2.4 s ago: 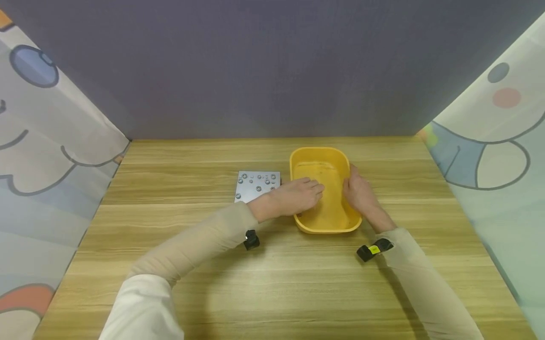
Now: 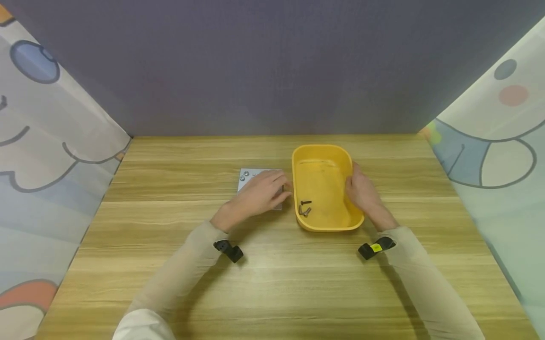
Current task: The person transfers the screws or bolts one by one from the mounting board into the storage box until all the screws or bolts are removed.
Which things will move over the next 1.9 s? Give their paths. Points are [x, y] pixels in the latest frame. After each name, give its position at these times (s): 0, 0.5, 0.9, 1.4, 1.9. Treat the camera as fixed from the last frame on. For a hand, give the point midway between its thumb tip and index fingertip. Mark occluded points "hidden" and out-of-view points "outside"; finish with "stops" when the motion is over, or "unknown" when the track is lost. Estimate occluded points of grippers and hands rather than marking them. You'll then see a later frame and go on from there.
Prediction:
left hand: [290, 191] [280, 190] [277, 189] stops

